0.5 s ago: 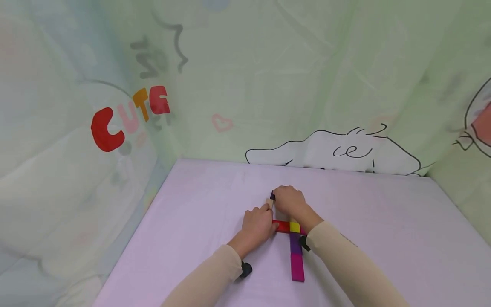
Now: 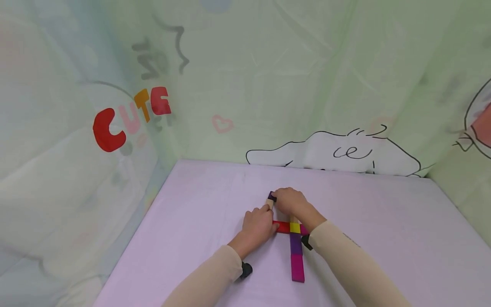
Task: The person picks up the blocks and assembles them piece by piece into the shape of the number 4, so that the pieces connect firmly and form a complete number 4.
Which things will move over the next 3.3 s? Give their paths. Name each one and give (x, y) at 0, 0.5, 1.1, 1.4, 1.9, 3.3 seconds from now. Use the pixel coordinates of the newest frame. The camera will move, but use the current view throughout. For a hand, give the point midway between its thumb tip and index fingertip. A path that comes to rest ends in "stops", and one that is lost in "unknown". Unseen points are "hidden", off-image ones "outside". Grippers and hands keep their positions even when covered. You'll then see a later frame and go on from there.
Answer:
right hand: (287, 199) (286, 200) (285, 199) (285, 200) (282, 203) (299, 200)

